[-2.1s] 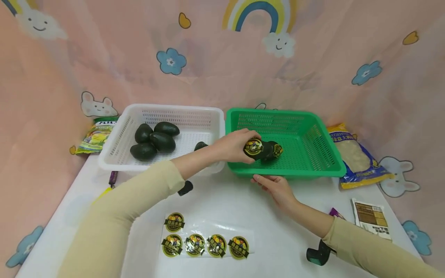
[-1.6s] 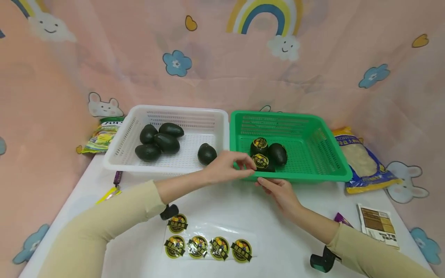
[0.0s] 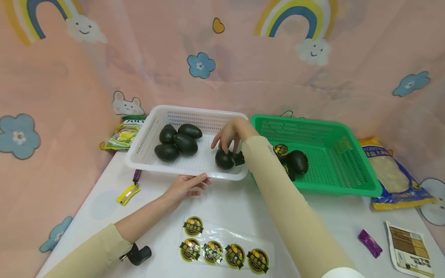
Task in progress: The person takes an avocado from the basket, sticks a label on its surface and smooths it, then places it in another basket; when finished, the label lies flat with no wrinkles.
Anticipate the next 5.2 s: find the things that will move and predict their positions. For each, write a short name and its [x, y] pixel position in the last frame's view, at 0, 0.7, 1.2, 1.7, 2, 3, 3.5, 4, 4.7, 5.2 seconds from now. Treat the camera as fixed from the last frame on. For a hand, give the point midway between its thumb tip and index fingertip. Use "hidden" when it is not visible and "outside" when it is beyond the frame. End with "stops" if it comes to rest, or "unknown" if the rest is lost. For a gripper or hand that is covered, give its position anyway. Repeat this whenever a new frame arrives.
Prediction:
dark green avocado: [225, 158] [218, 162] [239, 158] [257, 213] [253, 210] [253, 203] [253, 196] stops
glossy label backing sheet: [227, 248] [227, 248] [227, 248] [227, 248] [227, 248] [227, 248] [227, 248] [232, 253] [246, 251] [247, 243]
round black and yellow label: [193, 226] [193, 226] [193, 226] [193, 226] [193, 226] [193, 226] [193, 226] [199, 229] [215, 226] [229, 217]
round black and yellow label: [258, 261] [258, 261] [258, 261] [258, 261] [258, 261] [258, 261] [258, 261] [264, 268] [282, 269] [280, 255]
round black and yellow label: [235, 256] [235, 256] [235, 256] [235, 256] [235, 256] [235, 256] [235, 256] [240, 261] [259, 262] [257, 251]
left hand: [209, 179] [209, 179] [210, 179] [210, 178] [210, 178] [209, 178] [204, 212] [203, 228] [220, 215] [218, 220]
right hand: [219, 151] [215, 161] [238, 159] [252, 213] [248, 210] [249, 203] [251, 200] [243, 217] [226, 224] [239, 214]

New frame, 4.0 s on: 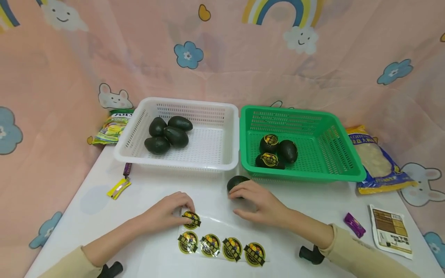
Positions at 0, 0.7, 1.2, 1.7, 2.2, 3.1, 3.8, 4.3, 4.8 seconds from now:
dark green avocado: [240, 185] [240, 185] [240, 185] [240, 185] [241, 185] [241, 185] [243, 192] [266, 146] [273, 138]
glossy label backing sheet: [223, 241] [237, 239] [238, 232] stops
round black and yellow label: [191, 220] [206, 217] [219, 207] [234, 196] [240, 188] [240, 187] [242, 194] [265, 145] [276, 134]
round black and yellow label: [254, 254] [271, 254] [269, 242] stops
round black and yellow label: [232, 249] [249, 248] [247, 239] stops
left hand: [195, 218] [211, 206] [209, 210] [227, 198] [232, 190] [240, 187] [246, 196] [271, 150] [265, 155]
right hand: [233, 206] [217, 214] [229, 204] [245, 197] [252, 191] [250, 189] [268, 178] stops

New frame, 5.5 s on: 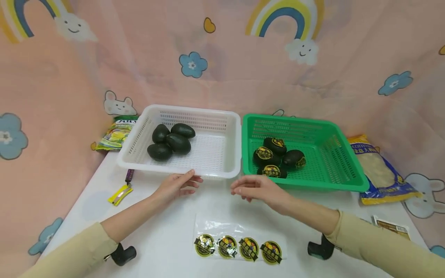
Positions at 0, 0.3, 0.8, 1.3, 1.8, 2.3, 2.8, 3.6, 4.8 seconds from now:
dark green avocado: [179, 144] [179, 144] [179, 144] [180, 149] [210, 143] [255, 204] [249, 210] stops
glossy label backing sheet: [239, 241] [239, 241] [239, 241] [239, 241] [239, 241] [239, 241] [239, 241] [240, 241] [197, 235]
round black and yellow label: [271, 253] [271, 253] [271, 253] [271, 253] [271, 253] [271, 253] [271, 253] [271, 253] [230, 232]
round black and yellow label: [249, 249] [249, 249] [249, 249] [249, 249] [249, 249] [249, 249] [249, 249] [249, 249] [207, 237]
left hand: [198, 177] [199, 176] [199, 178] [199, 178] [200, 178] [199, 177] [199, 176] [236, 233] [220, 222]
right hand: [235, 188] [198, 140] [183, 132] [178, 147] [208, 145] [249, 204] [244, 211] [250, 201] [233, 222]

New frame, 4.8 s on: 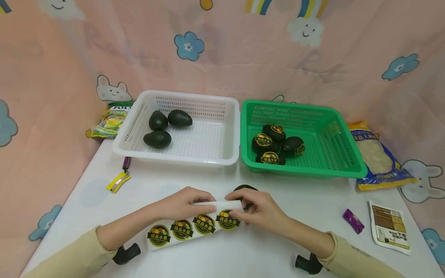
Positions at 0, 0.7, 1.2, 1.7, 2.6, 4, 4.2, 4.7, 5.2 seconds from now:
dark green avocado: [245, 193] [245, 193] [245, 193] [245, 193] [245, 193] [249, 197] [250, 198] [257, 192] [280, 143]
glossy label backing sheet: [194, 223] [184, 225] [186, 224] [181, 218] [187, 218] stops
round black and yellow label: [227, 220] [221, 223] [222, 221] [228, 207] [247, 195] [246, 198] [248, 197] [251, 190] [283, 143]
round black and yellow label: [204, 225] [196, 226] [198, 225] [188, 225] [194, 225] stops
left hand: [217, 210] [213, 213] [214, 212] [207, 218] [239, 195] [250, 198] [253, 200] [259, 193] [285, 143]
right hand: [230, 210] [223, 216] [221, 217] [231, 203] [258, 195] [266, 182] [272, 177] [270, 173] [268, 173]

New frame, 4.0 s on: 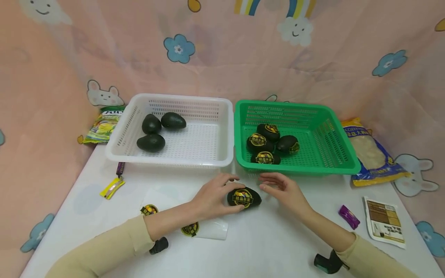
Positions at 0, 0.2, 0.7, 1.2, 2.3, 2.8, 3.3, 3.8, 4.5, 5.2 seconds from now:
dark green avocado: [244, 198] [245, 199] [251, 193] [274, 142] [298, 130] stops
dark green avocado: [173, 120] [173, 120] [173, 120] [173, 120] [173, 120] [173, 120] [172, 127] [173, 135] [236, 167] [243, 208]
round black and yellow label: [242, 198] [244, 198] [246, 191] [277, 142] hidden hidden hidden hidden hidden hidden
left hand: [246, 199] [249, 200] [254, 193] [279, 143] [193, 167] stops
right hand: [262, 182] [267, 177] [265, 173] [263, 173] [216, 166] [172, 107] [173, 126] [170, 134] [231, 167] [240, 208]

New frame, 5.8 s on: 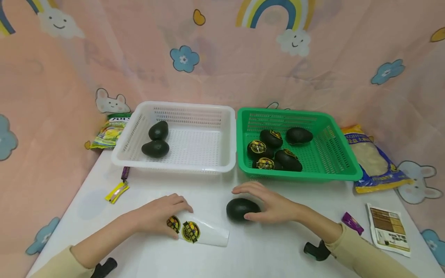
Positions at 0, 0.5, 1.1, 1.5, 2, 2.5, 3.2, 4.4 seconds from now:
dark green avocado: [243, 209] [243, 209] [243, 209] [243, 209] [243, 207] [242, 208] [244, 208] [295, 159]
glossy label backing sheet: [184, 226] [205, 227] [208, 236] stops
round black and yellow label: [191, 232] [216, 227] [231, 214] [238, 201] [242, 207] [241, 208] [242, 209] hidden
left hand: [188, 224] [209, 230] [220, 223] [230, 203] [232, 210] [243, 208] [249, 212] [275, 172]
right hand: [239, 206] [224, 226] [237, 208] [247, 198] [254, 206] [249, 207] [272, 181] [272, 178]

